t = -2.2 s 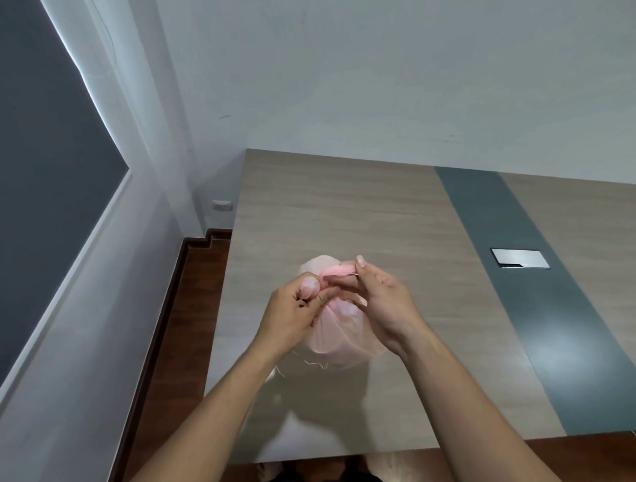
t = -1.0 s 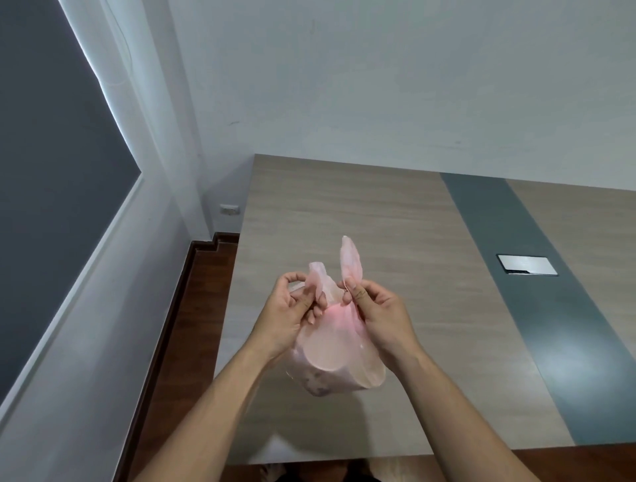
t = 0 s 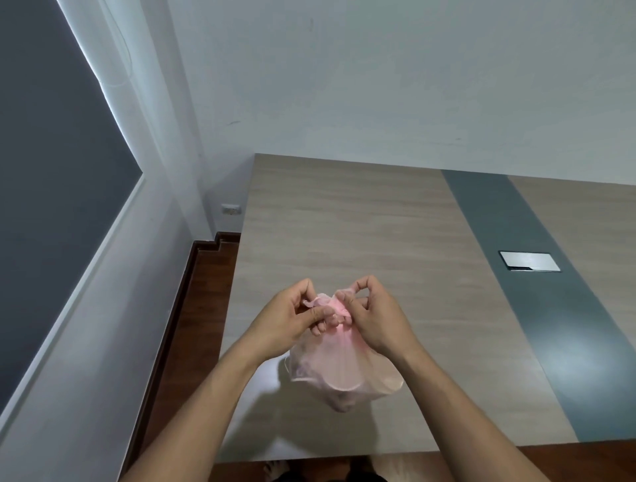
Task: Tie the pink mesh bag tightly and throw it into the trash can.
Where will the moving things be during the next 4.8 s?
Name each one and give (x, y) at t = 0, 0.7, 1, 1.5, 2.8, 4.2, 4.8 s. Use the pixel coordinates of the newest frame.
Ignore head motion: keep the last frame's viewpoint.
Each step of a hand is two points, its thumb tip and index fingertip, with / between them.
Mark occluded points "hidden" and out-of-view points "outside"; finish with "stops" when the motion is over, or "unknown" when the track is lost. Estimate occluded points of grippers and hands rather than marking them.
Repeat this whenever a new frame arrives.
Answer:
pink plastic bag: (340, 358) (326, 364) (325, 347) (324, 351) (323, 369) outside outside
left hand: (328, 310)/(310, 313) (324, 295)/(306, 301) (317, 296)/(302, 304) (298, 315)/(291, 321) (325, 343)/(323, 341) outside outside
right hand: (340, 291)/(350, 296) (336, 333)/(337, 326) (328, 300)/(336, 298) (351, 317)/(357, 324) (346, 344)/(335, 339) outside outside

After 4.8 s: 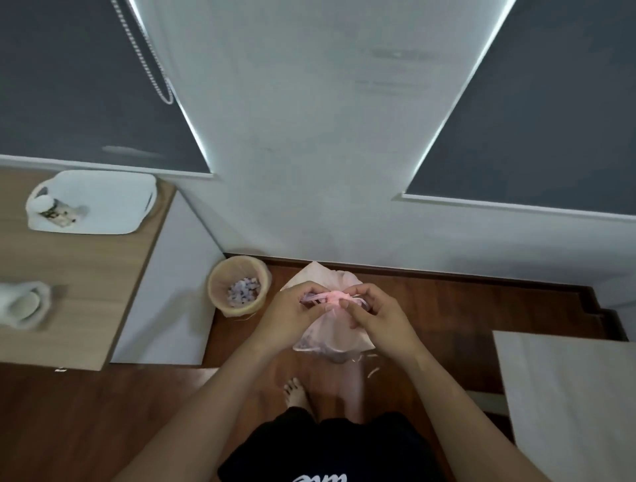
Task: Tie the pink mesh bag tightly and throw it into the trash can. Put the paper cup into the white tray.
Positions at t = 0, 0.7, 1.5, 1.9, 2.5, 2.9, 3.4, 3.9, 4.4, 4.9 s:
pink plastic bag: (331, 313) (293, 311) (296, 299) (306, 303) (294, 291) stops
left hand: (331, 305)/(330, 300) (271, 281)/(271, 278) (283, 270)/(284, 274) (288, 288)/(291, 284) (282, 283)/(282, 279) (284, 289)/(287, 285) (277, 265)/(279, 261) (247, 261)/(251, 256) (139, 300)/(146, 291) outside
right hand: (346, 303)/(345, 300) (285, 277)/(282, 273) (296, 270)/(295, 268) (303, 280)/(300, 279) (299, 278)/(293, 274) (297, 282)/(293, 281) (290, 253)/(286, 252) (258, 244)/(251, 244) (184, 261)/(173, 263) (64, 300)/(55, 305)

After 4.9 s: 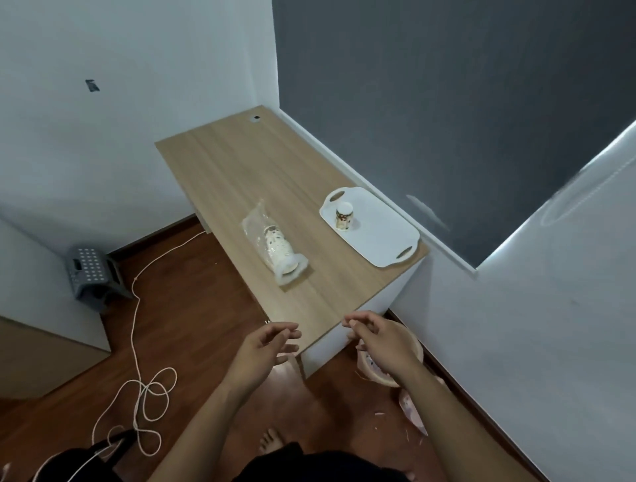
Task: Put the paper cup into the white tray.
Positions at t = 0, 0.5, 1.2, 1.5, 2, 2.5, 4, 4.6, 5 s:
clear plastic wrap sleeve: (273, 244) (273, 244) (274, 241) (273, 248) (270, 251) (270, 253) (290, 216) (320, 197) (323, 201)
stack of patterned paper cups: (283, 259) (283, 259) (285, 256) (285, 265) (283, 263) (283, 264) (316, 204) (343, 200) (344, 202)
stack of patterned paper cups: (274, 241) (274, 241) (274, 237) (276, 248) (272, 252) (273, 254) (296, 208) (328, 192) (331, 197)
left hand: (285, 331)/(296, 327) (248, 283)/(258, 281) (266, 244)/(284, 234) (268, 241)/(298, 237) (270, 248)/(296, 244) (268, 254)/(295, 246) (299, 197)/(294, 191) (330, 176)/(325, 178) (337, 180)/(329, 182)
right hand: (356, 320)/(347, 318) (320, 289)/(313, 287) (307, 265)/(300, 263) (294, 266)/(294, 267) (281, 256)/(283, 256) (280, 264)/(277, 264) (323, 200)/(318, 205) (348, 197)/(347, 196) (351, 201)/(352, 202)

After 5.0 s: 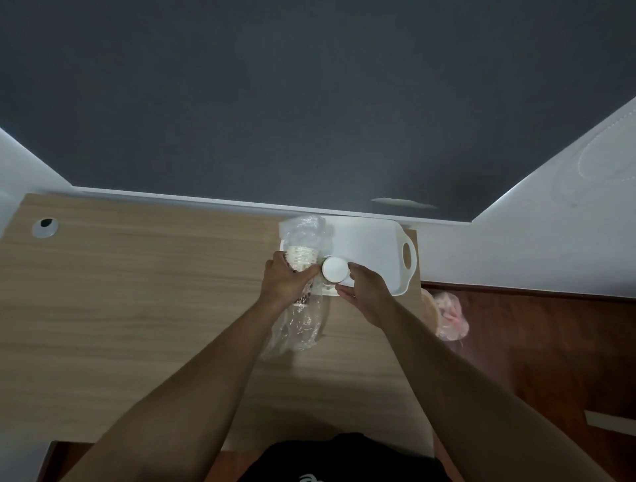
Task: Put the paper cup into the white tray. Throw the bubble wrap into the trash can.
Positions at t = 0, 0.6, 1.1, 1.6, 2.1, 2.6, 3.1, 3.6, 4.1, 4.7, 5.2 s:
clear plastic wrap sleeve: (300, 285) (290, 280) (289, 312) (302, 323) (307, 333) (309, 336) (309, 327) (279, 318) (300, 283) (310, 272) (292, 267)
stack of patterned paper cups: (301, 270) (295, 280) (303, 308) (311, 309) (319, 310) (322, 313) (323, 304) (347, 273) (325, 263) (337, 261) (335, 265)
left hand: (321, 265)/(290, 260) (312, 303)/(300, 259) (319, 339)/(323, 283) (327, 340)/(315, 306) (336, 342)/(311, 322) (338, 369)/(313, 310) (317, 364)/(289, 328) (274, 313)/(259, 323) (302, 275)/(305, 282) (312, 260)/(316, 281) (298, 251)/(302, 257)
right hand: (349, 270)/(344, 266) (351, 257)/(342, 259) (322, 312)/(331, 325) (337, 310)/(356, 332) (366, 305)/(376, 321) (355, 312)/(369, 326) (372, 306)/(382, 319) (362, 279)/(372, 297) (348, 252)/(338, 264) (352, 256)/(345, 263) (349, 255)/(347, 269)

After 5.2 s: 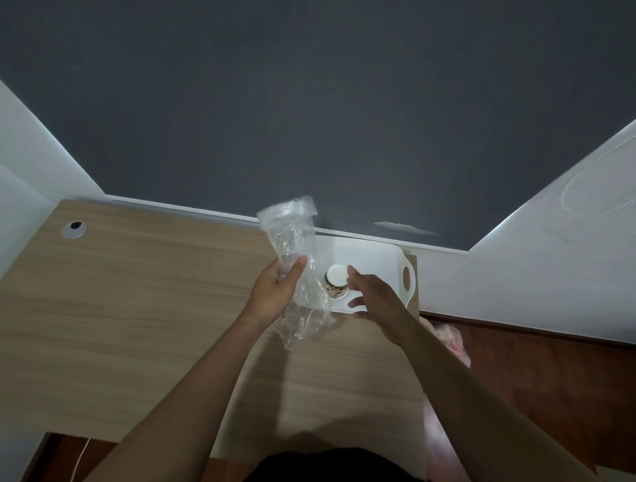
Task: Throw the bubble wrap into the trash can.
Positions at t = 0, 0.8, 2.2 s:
clear plastic wrap sleeve: (297, 273) (460, 288) (463, 335)
left hand: (304, 259)/(307, 265) (455, 335)/(424, 297) (450, 339)/(441, 329)
right hand: (350, 267)/(347, 281) (450, 339)/(463, 347) (477, 347)/(473, 355)

